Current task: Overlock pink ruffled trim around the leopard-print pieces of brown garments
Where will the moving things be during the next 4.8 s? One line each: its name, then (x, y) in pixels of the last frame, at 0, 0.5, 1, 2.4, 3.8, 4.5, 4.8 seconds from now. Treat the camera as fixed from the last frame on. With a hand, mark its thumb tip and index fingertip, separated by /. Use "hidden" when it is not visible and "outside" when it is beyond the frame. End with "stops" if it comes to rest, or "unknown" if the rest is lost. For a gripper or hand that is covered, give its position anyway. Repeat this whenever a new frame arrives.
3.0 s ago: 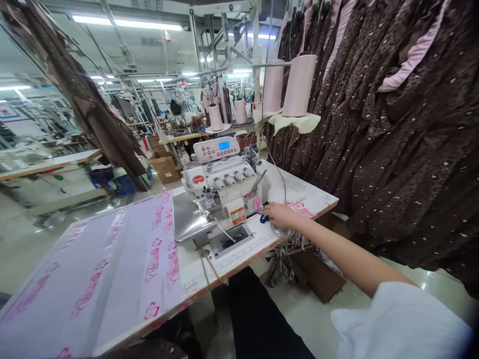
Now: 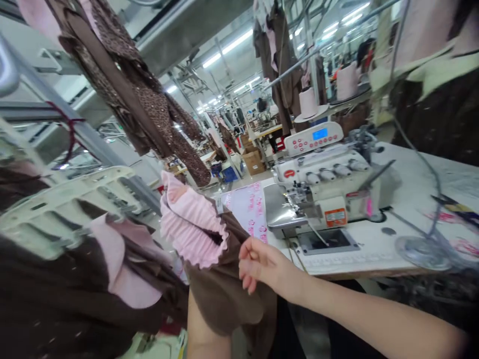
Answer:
brown garment with pink ruffled trim and leopard-print lining: hidden hidden (264, 234) (234, 231) (255, 212) (260, 219) (259, 241)

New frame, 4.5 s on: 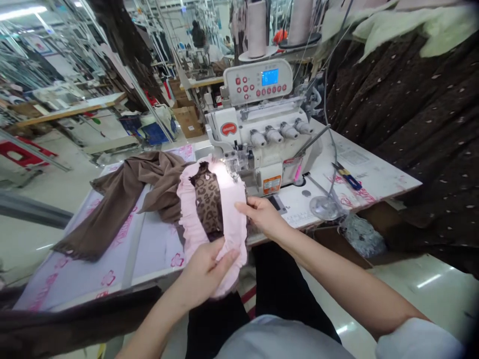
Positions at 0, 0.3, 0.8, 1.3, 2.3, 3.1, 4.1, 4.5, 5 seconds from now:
brown garment with pink ruffled trim and leopard-print lining: (180, 204) (181, 234) (177, 227) (173, 220) (173, 210) (170, 235) (172, 211) (166, 207) (179, 250)
left hand: (238, 254)/(233, 267) (248, 354)/(250, 345) (220, 229)/(215, 223) (185, 222)/(194, 219) (228, 231)/(228, 242) (222, 236)/(206, 222) (182, 166)/(188, 171) (218, 220)/(220, 223) outside
right hand: (236, 204)/(240, 212) (235, 308)/(248, 326) (235, 302)/(238, 317) (240, 285)/(245, 302) (230, 205)/(239, 211) (242, 324)/(251, 337) (234, 223)/(241, 233) (231, 204)/(241, 214) (231, 278)/(243, 293)

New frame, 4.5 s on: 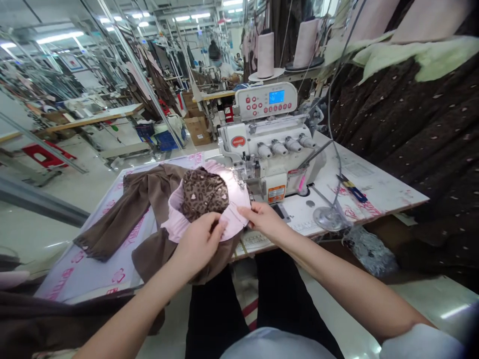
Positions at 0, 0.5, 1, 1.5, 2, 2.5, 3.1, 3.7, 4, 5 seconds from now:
brown garment with pink ruffled trim and leopard-print lining: (180, 209) (190, 250) (180, 228) (182, 224) (185, 216) (182, 209) (187, 254) (180, 256) (175, 256) (180, 235)
left hand: (226, 224)/(227, 227) outside (224, 226)/(208, 216) (197, 216)/(204, 218) (189, 180)/(194, 185) (230, 221)/(233, 225) outside (126, 243)/(135, 226) (110, 236)/(108, 227) (200, 197)/(205, 194)
right hand: (238, 209)/(246, 220) (236, 279)/(247, 296) (246, 320)/(262, 342) (246, 293)/(259, 314) (242, 243)/(251, 258) (237, 210)/(247, 224) (250, 344)/outside (251, 333)/(244, 353) (236, 298)/(251, 314) (242, 273)/(252, 292)

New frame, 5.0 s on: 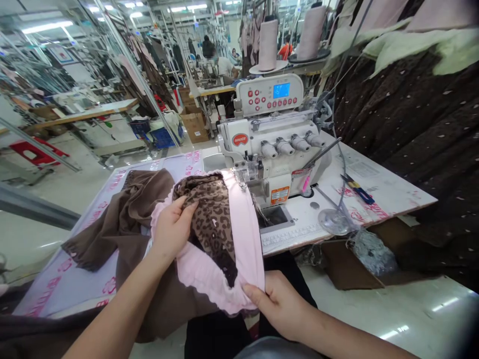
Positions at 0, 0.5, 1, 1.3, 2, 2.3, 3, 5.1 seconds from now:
brown garment with pink ruffled trim and leopard-print lining: (176, 244) (184, 228) (177, 251) (177, 246) (177, 224) (182, 211) (184, 218) (175, 240)
left hand: (197, 200)/(203, 197) (199, 176)/(197, 173) (257, 352)/outside (227, 260)/(226, 261) (183, 198)/(190, 190) (182, 182)/(189, 176) (183, 186)/(190, 181) (265, 341)/outside
right hand: (245, 286)/(257, 307) (238, 223)/(242, 239) (247, 250)/(253, 249) (247, 294)/(251, 314) (242, 253)/(254, 271) (240, 238)/(252, 255) (245, 237)/(252, 252) (245, 241)/(254, 256)

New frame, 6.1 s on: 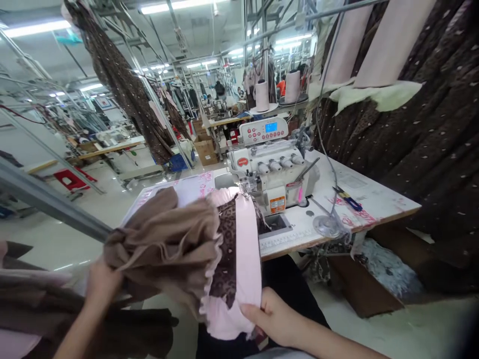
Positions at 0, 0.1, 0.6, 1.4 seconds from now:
brown garment with pink ruffled trim and leopard-print lining: (191, 254) (190, 261) (192, 250) (197, 223)
left hand: (120, 263)/(118, 260) (127, 262)/(127, 252) (215, 224)/(215, 226) (223, 203)/(221, 199)
right hand: (243, 308)/(256, 330) (243, 306)/(257, 325) (251, 305)/(266, 318) (245, 231)/(254, 246)

